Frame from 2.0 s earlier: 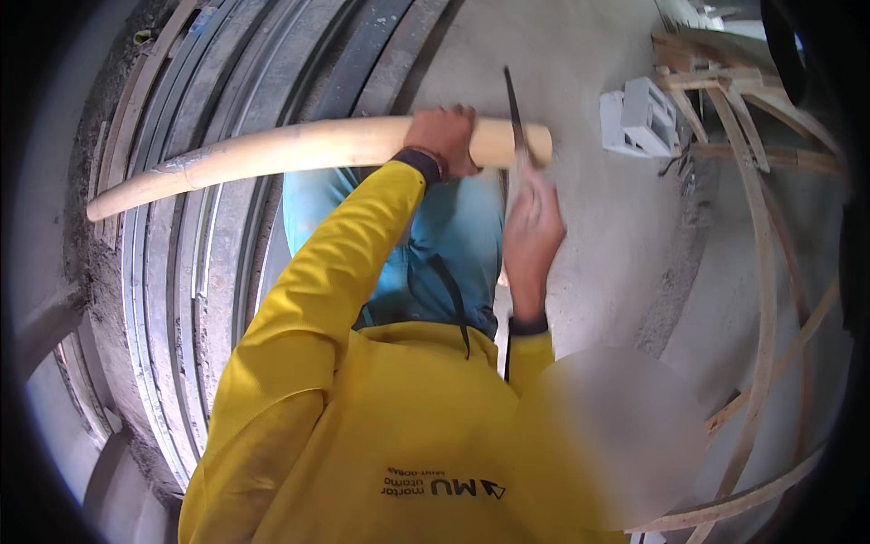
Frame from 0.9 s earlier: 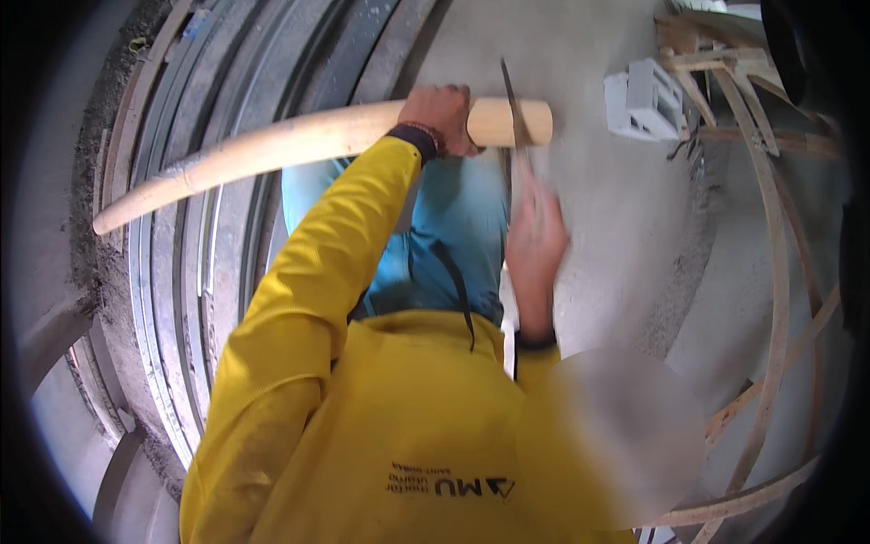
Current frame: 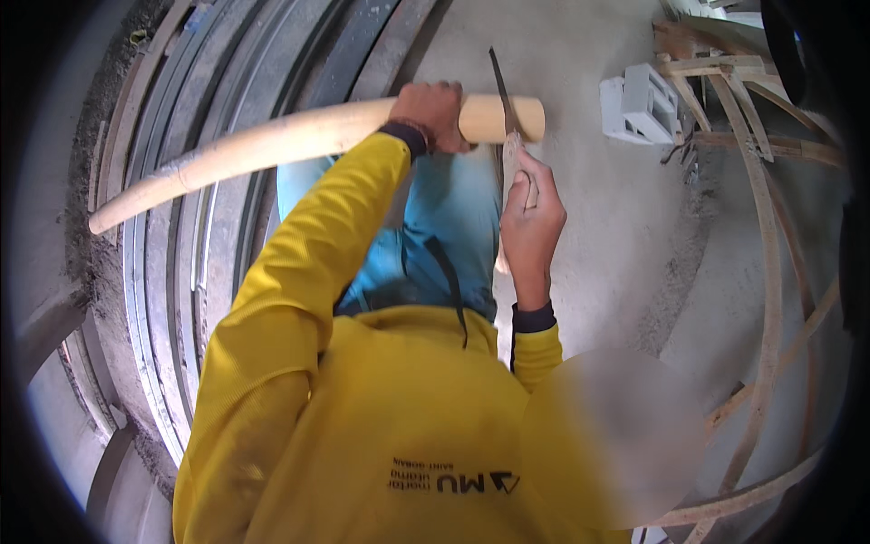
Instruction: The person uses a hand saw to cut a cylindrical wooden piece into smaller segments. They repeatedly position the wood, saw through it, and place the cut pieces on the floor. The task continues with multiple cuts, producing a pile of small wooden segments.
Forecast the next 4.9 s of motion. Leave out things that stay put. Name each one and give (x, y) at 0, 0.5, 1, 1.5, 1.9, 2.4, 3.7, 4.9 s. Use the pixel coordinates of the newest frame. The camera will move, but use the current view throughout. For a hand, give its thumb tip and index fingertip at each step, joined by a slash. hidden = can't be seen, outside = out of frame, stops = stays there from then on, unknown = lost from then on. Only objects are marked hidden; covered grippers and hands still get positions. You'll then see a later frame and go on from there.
long bamboo pole: (306, 136) (294, 132) (303, 139) (302, 141) (291, 153) (246, 132) (250, 73) (380, 172)
hand saw with wooden handle: (511, 125) (506, 173) (510, 126) (504, 112) (499, 125) (579, 201) (553, 219) (553, 219)
short bamboo ring: hidden hidden hidden hidden (520, 96) (520, 96) (520, 96) (542, 71)
left hand: (467, 143)/(449, 101) (454, 140)/(438, 99) (464, 148)/(450, 101) (457, 148)/(447, 104) (459, 140)/(449, 97) (396, 96)/(388, 53) (416, 40)/(414, 2) (511, 61)/(494, 75)
right hand: (522, 180)/(520, 158) (518, 234)/(520, 208) (517, 185)/(517, 161) (518, 163)/(516, 139) (505, 172)/(503, 158) (576, 255)/(581, 239) (487, 251)/(495, 246) (543, 185)/(545, 181)

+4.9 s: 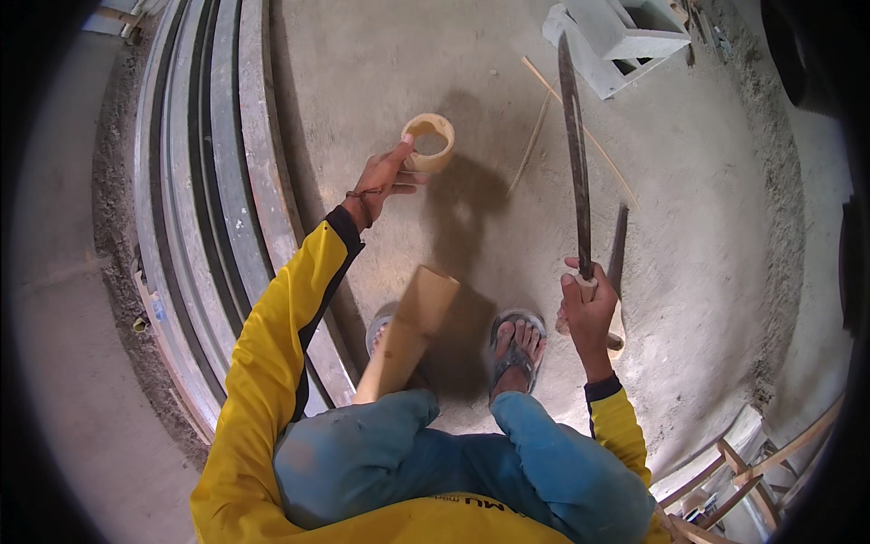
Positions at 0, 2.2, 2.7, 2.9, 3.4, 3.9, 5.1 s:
long machete: (579, 177) (496, 221) (477, 209) (489, 196) (491, 207) (496, 219) (495, 217)
short bamboo ring: (428, 141) (412, 147) (407, 143) (413, 114) (419, 136) (432, 141) (409, 134)
left hand: (406, 134)/(415, 156) (369, 186)/(360, 141) (356, 185)/(351, 144) (354, 183)/(340, 144) (355, 176)/(339, 139) (376, 178)/(356, 136) (400, 163)/(385, 107)
right hand: (565, 277)/(567, 263) (526, 292)/(537, 279) (522, 282)/(532, 269) (525, 286)/(536, 272) (527, 279)/(538, 269) (528, 284)/(539, 275) (532, 297)/(540, 286)

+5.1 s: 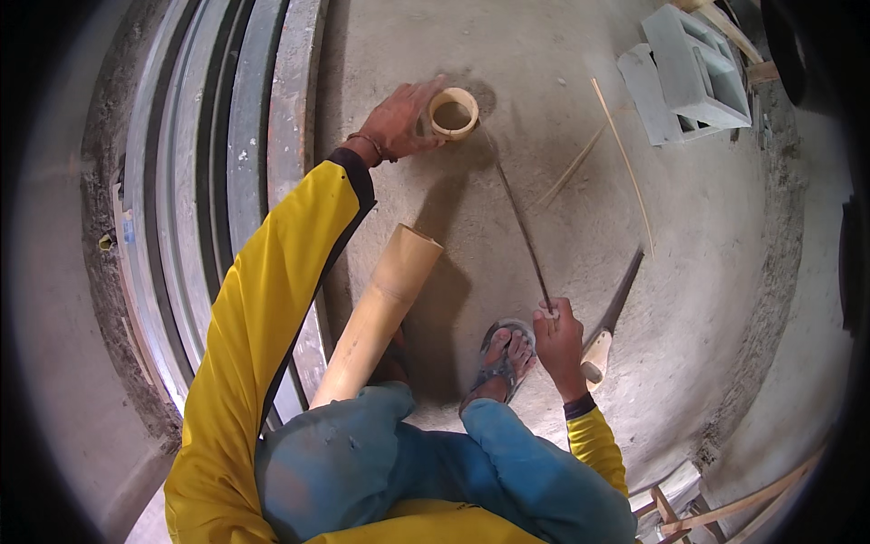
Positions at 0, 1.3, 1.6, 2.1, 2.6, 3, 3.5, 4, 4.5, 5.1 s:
long machete: (521, 224) (518, 200) (522, 209) (516, 227) (503, 190) (500, 193) (528, 226) (519, 224) stops
short bamboo ring: (453, 113) (474, 133) (483, 146) (467, 131) stops
left hand: (440, 139)/(444, 76) (445, 145)/(425, 70) (460, 172)/(452, 110) (457, 159)/(457, 133) (601, 265)/(630, 206) (595, 255)/(622, 218) (457, 152)/(461, 105) (456, 154)/(469, 99) (429, 163)/(433, 102) (446, 152)/(455, 105)
right hand: (536, 314)/(546, 304) (536, 291)/(543, 287) (538, 299)/(546, 295) (537, 311)/(543, 308) (539, 311)/(545, 306) (539, 315)/(549, 308) (547, 317)/(552, 313) (543, 306)/(549, 305) stops

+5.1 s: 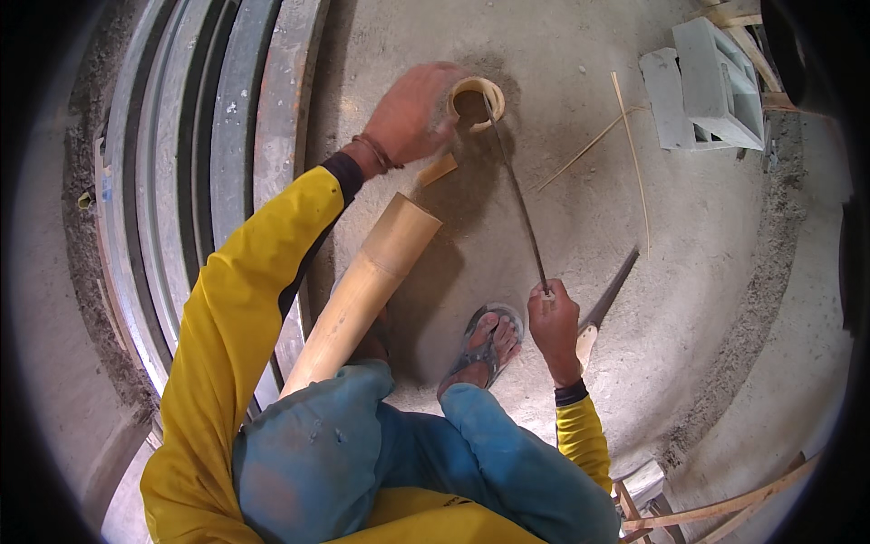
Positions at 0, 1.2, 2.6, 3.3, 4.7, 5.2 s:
long machete: (521, 201) (526, 195) (523, 204) (644, 228) (566, 186) (535, 210)
short bamboo ring: (477, 103) (477, 103) (477, 103) (616, 157) (490, 76) (504, 87)
left hand: (452, 123)/(470, 75) (454, 127)/(457, 63) (454, 117)/(452, 64) (595, 163)/(596, 130) (483, 92)/(449, 59) (483, 117)/(484, 92)
right hand: (535, 291)/(539, 288) (538, 282)/(544, 282) (534, 281)/(543, 281) (583, 302)/(578, 300) (543, 277)/(542, 280) (532, 294)/(537, 291)

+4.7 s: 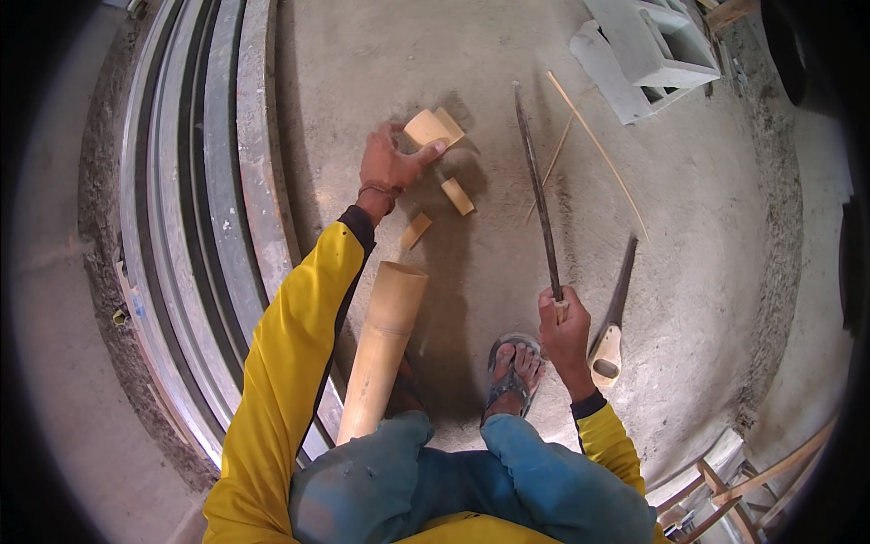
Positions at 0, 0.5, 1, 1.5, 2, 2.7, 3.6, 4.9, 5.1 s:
long machete: (541, 204) (520, 237) (512, 235) (502, 229) (506, 225) (525, 225) (520, 207) (524, 231) (522, 223)
short bamboo ring: (432, 131) (447, 137) (447, 139) (447, 139) (445, 137) (450, 129) (446, 131) (433, 173) (435, 160)
left hand: (436, 144)/(397, 124) (443, 168)/(435, 146) (427, 170)/(418, 151) (428, 170)/(418, 153) (447, 167)/(445, 108) (447, 161)/(429, 113) (402, 162)/(406, 124) (414, 175)/(413, 144) (412, 156)/(406, 136)
right hand: (544, 298)/(545, 300) (539, 316)/(544, 312) (534, 316)/(540, 311) (529, 313)/(535, 306) (538, 308)/(546, 303) (551, 317)/(554, 314) (557, 284)/(561, 282) (543, 305)/(549, 306) (542, 304)/(548, 303)

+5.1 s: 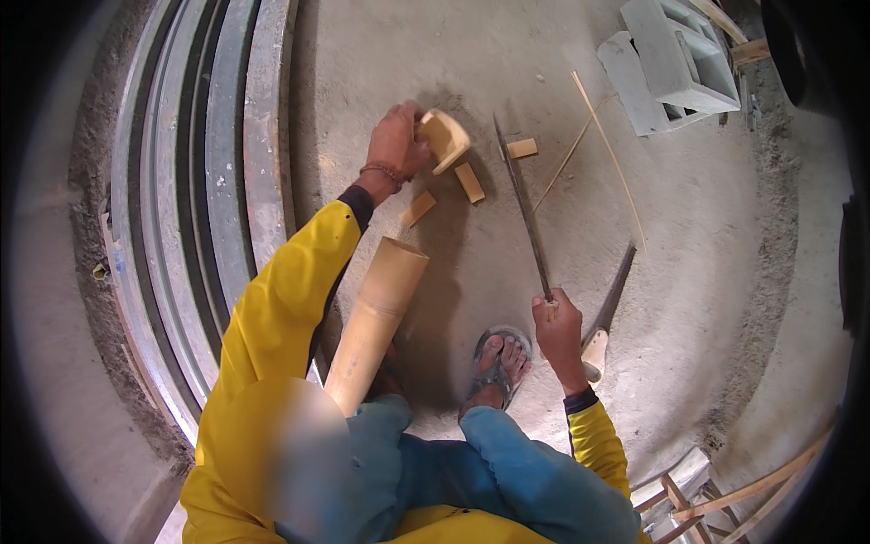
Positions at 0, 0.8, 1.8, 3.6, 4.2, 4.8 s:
long machete: (525, 215) (514, 209) (519, 202) (535, 212) (513, 178) (505, 216)
short bamboo ring: (443, 140) (460, 138) (478, 136) (471, 105) (467, 101) (473, 132)
left hand: (421, 132)/(418, 112) (432, 142)/(429, 153) (464, 142)/(453, 149) (473, 114)/(443, 119) (459, 113)/(434, 112) (476, 147)/(445, 118)
right hand: (536, 298)/(541, 299) (524, 289)/(530, 288) (530, 285)/(537, 284) (538, 269)/(543, 267) (524, 262)/(532, 259) (510, 276)/(522, 274)

